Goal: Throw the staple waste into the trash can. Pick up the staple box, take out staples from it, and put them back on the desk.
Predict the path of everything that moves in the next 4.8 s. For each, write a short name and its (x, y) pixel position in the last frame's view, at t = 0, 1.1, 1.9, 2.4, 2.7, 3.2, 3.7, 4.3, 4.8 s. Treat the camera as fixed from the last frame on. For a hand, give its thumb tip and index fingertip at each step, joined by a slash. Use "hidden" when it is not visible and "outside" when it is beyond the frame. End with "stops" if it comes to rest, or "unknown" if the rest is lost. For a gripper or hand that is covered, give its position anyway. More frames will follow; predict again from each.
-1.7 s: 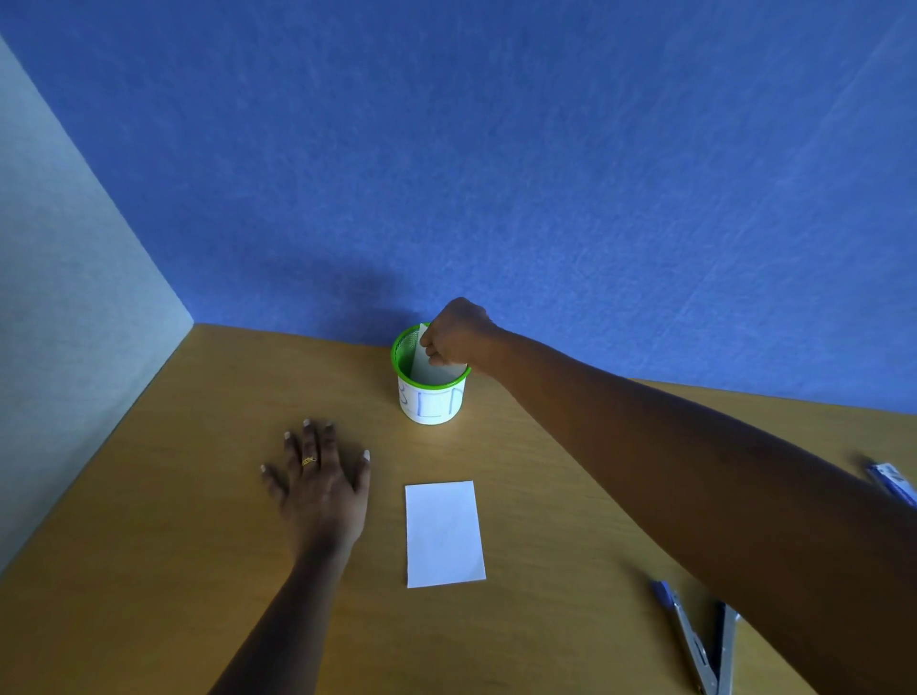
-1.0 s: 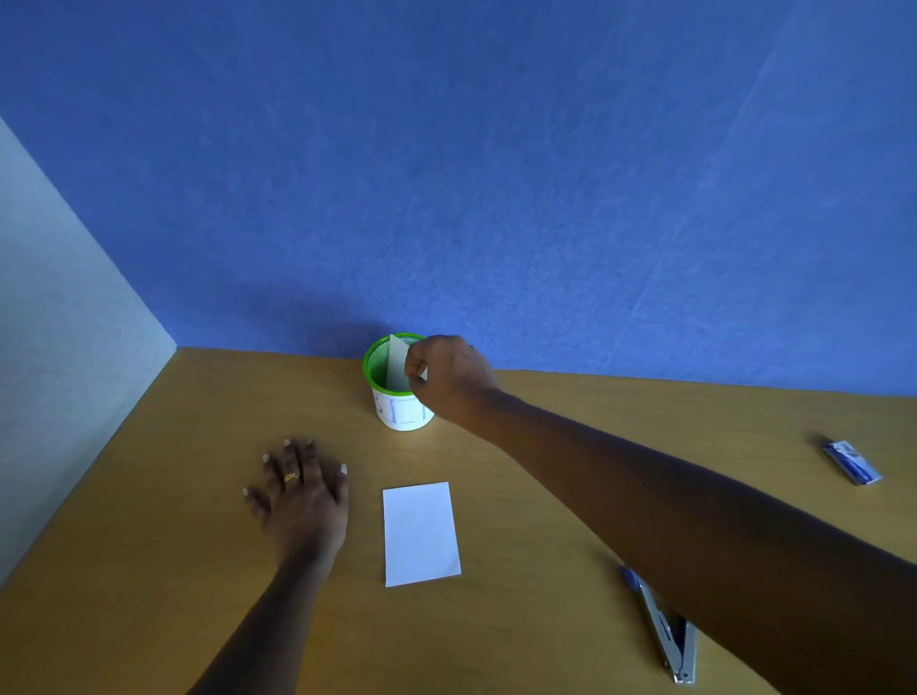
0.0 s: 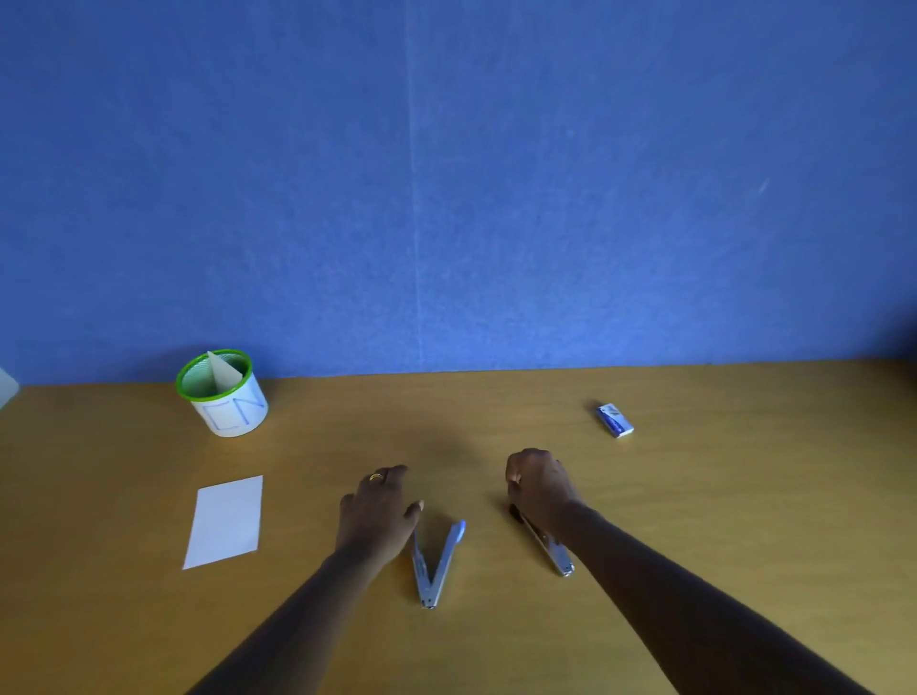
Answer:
small blue and white staple box: (615, 420) (598, 427) (493, 516) (459, 537) (447, 538) (431, 533) (434, 544) (433, 552) (433, 554)
left hand: (419, 493)/(402, 457) (474, 495)/(456, 473) (469, 499)/(463, 491) (443, 535)/(432, 537) (429, 537)/(422, 538) (413, 536)/(411, 531) (416, 539)/(408, 536) (413, 548)/(408, 545) (415, 552)/(412, 549)
right hand: (517, 480)/(508, 479) (599, 453)/(595, 426) (503, 535)/(508, 497) (462, 555)/(474, 503) (453, 563)/(459, 530) (470, 541)/(458, 523) (474, 543)/(458, 526) (470, 552)/(463, 541) (463, 539)/(465, 527)

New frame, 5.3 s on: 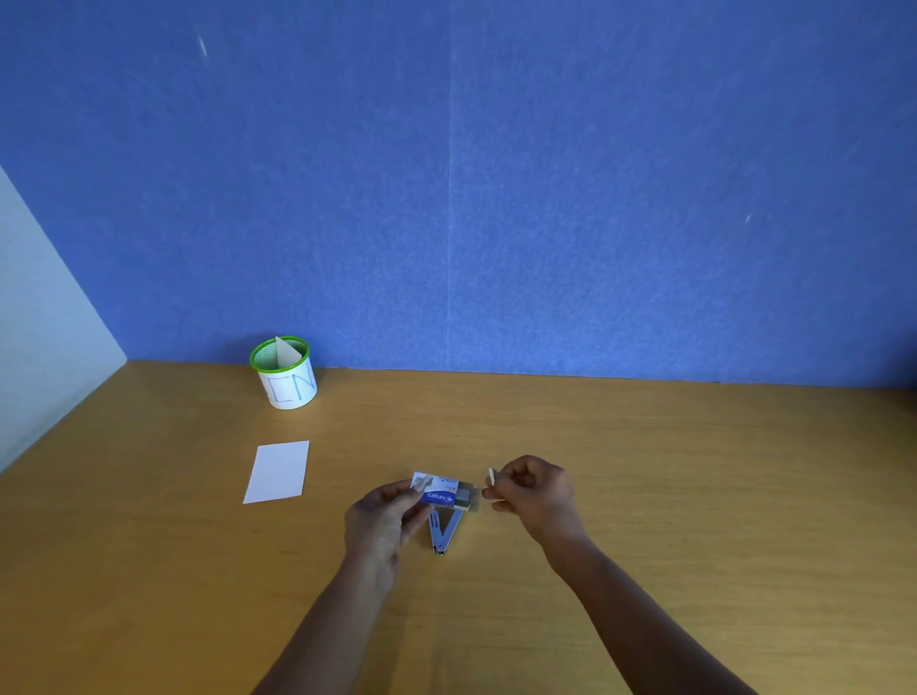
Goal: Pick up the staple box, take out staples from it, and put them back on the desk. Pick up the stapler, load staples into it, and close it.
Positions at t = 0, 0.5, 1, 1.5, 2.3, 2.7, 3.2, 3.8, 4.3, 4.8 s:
small blue and white staple box: (438, 490) (444, 489) (449, 487) (452, 493) (468, 470) (488, 454) (489, 442) stops
metal stapler with light blue tip: (444, 529) (444, 529) (444, 529) (444, 529) (444, 529) (444, 529) (444, 527) (441, 532) (413, 508) (425, 490)
strip of staples: (491, 477) (492, 503) hidden hidden hidden hidden hidden hidden hidden hidden
left hand: (425, 489)/(420, 488) (429, 487)/(419, 479) (434, 487)/(428, 472) (456, 505)/(450, 492) (425, 502)/(429, 501) (435, 510)/(423, 509) (445, 515)/(425, 511) (435, 529)/(427, 535) (395, 493)/(394, 493) (413, 463)/(421, 461)
right hand: (494, 478)/(497, 482) (482, 482)/(467, 489) (471, 479)/(470, 483) (462, 472)/(464, 479) (455, 493)/(471, 455) (486, 472)/(496, 450) (499, 458)/(491, 449) (467, 510)/(465, 492) (462, 506)/(466, 493) (438, 544)/(467, 542)

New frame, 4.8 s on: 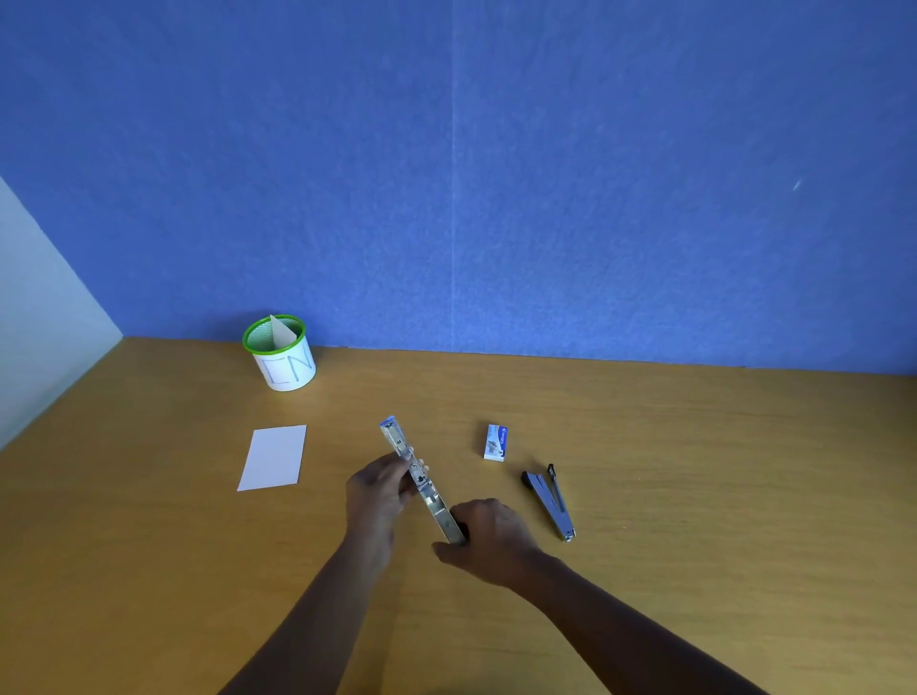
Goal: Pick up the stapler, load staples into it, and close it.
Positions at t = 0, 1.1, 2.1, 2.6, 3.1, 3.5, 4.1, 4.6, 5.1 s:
metal stapler with light blue tip: (424, 484) (423, 480) (427, 491) (432, 493) (425, 491) (421, 483) (418, 483) (407, 495) (417, 500)
left hand: (411, 457)/(420, 455) (424, 455)/(441, 469) (427, 463)/(442, 485) (435, 463)/(449, 481) (428, 460)/(442, 479) (420, 453)/(435, 474) (429, 453)/(442, 467) (414, 465)/(429, 477) (426, 477)/(428, 492)
right hand: (436, 543)/(467, 544) (434, 445)/(438, 398) (440, 449)/(442, 426) (446, 453)/(450, 432) (439, 459)/(447, 448) (429, 462)/(434, 465) (426, 468)/(429, 450) (450, 464)/(452, 453) (440, 455)/(439, 448)

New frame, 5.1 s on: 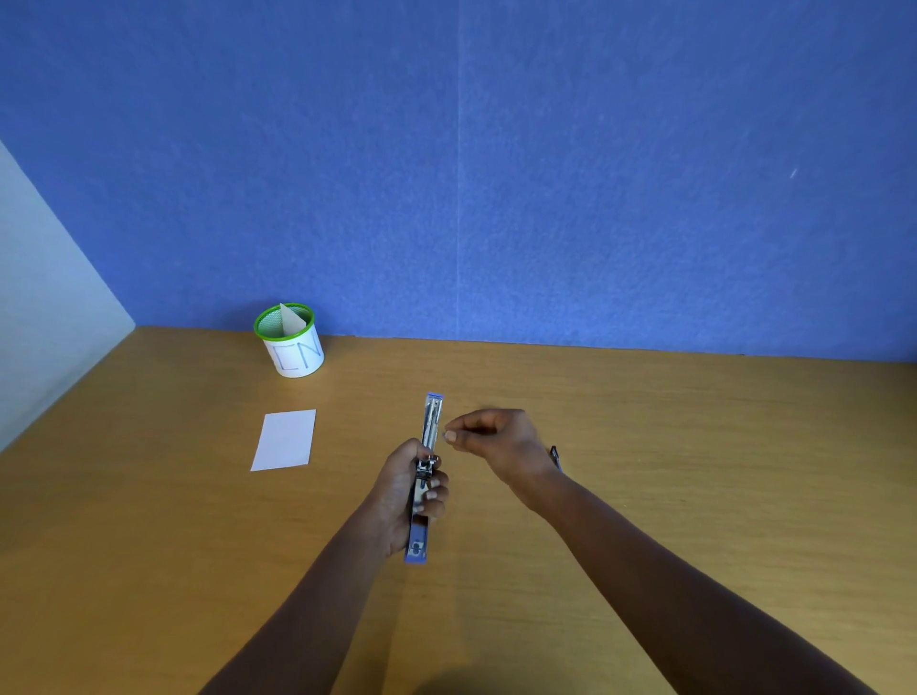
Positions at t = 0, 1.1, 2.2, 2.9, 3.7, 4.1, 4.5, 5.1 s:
metal stapler with light blue tip: (424, 477) (434, 486) (436, 493) (433, 499) (434, 502) (433, 500) (435, 499) (444, 496)
left hand: (434, 454)/(435, 468) (447, 463)/(453, 479) (449, 470)/(454, 489) (448, 466)/(452, 491) (452, 470)/(453, 495) (449, 466)/(452, 490) (455, 451)/(456, 484) (437, 433)/(467, 487)
right hand: (447, 433)/(446, 426) (455, 436)/(450, 441) (460, 439)/(451, 437) (483, 458)/(455, 468) (497, 450)/(464, 450) (494, 439)/(470, 422) (445, 477)/(470, 416) (452, 452)/(452, 440)

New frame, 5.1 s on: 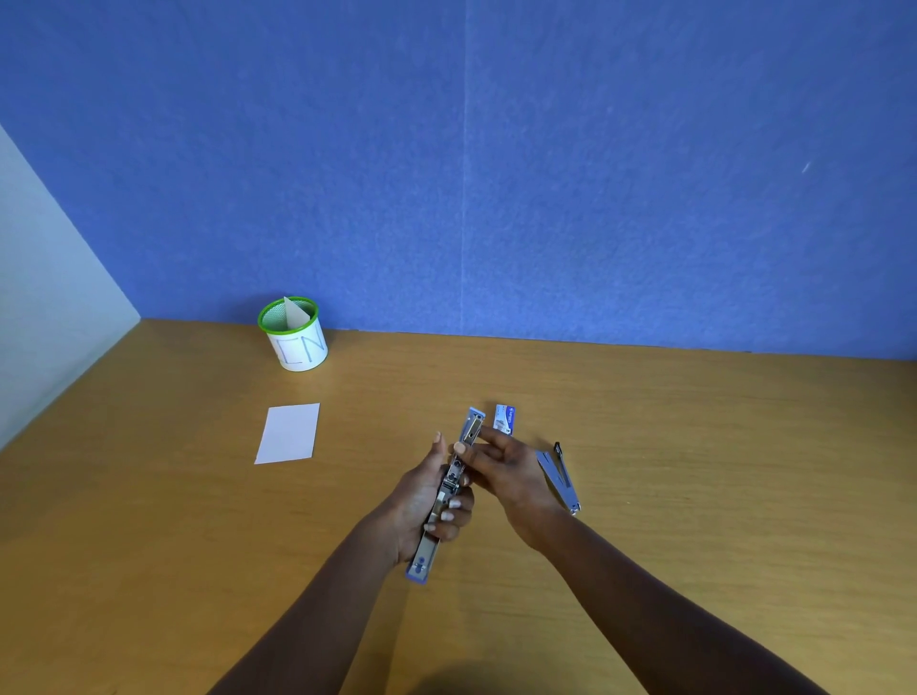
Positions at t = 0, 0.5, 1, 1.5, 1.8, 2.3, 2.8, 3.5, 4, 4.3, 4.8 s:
metal stapler with light blue tip: (447, 492) (443, 496) (440, 498) (441, 506) (442, 504) (440, 504) (448, 510) (444, 499) (444, 496) (445, 493) (422, 481)
left hand: (440, 428)/(470, 483) (452, 446)/(460, 488) (450, 450)/(458, 489) (452, 458)/(460, 498) (455, 456)/(459, 496) (452, 456)/(456, 495) (459, 465)/(460, 500) (457, 447)/(459, 490) (454, 447)/(460, 489) (455, 444)/(460, 485) (414, 437)/(438, 459)
right hand: (455, 448)/(456, 435) (469, 442)/(473, 411) (478, 456)/(465, 425) (474, 485)/(458, 454) (489, 482)/(463, 447) (486, 482)/(457, 461) (471, 469)/(465, 458) (462, 445)/(462, 443) (458, 442)/(472, 437) (462, 435)/(471, 406) (452, 476)/(447, 452)

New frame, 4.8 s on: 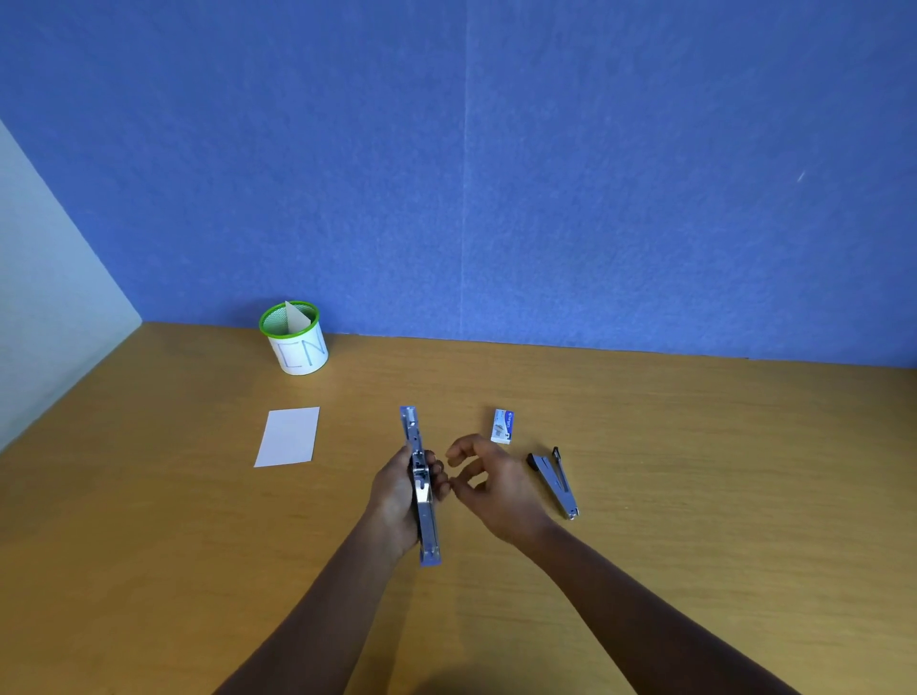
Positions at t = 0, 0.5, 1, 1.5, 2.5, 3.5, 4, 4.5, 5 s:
metal stapler with light blue tip: (421, 484) (412, 478) (445, 447) (454, 439) (449, 447) (447, 448) (452, 452) stops
left hand: (413, 441)/(437, 462) (399, 441)/(426, 433) (439, 450)/(456, 448) (453, 455)/(479, 450) (452, 451)/(460, 441) (451, 452)/(458, 444) (456, 458)/(462, 448) stops
right hand: (451, 479)/(446, 456) (429, 518)/(414, 484) (439, 463)/(449, 450) (432, 457)/(441, 457) (437, 478)/(446, 488) (433, 479)/(443, 488) (441, 479)/(443, 488) (437, 480)/(440, 488) (433, 487)/(437, 489)

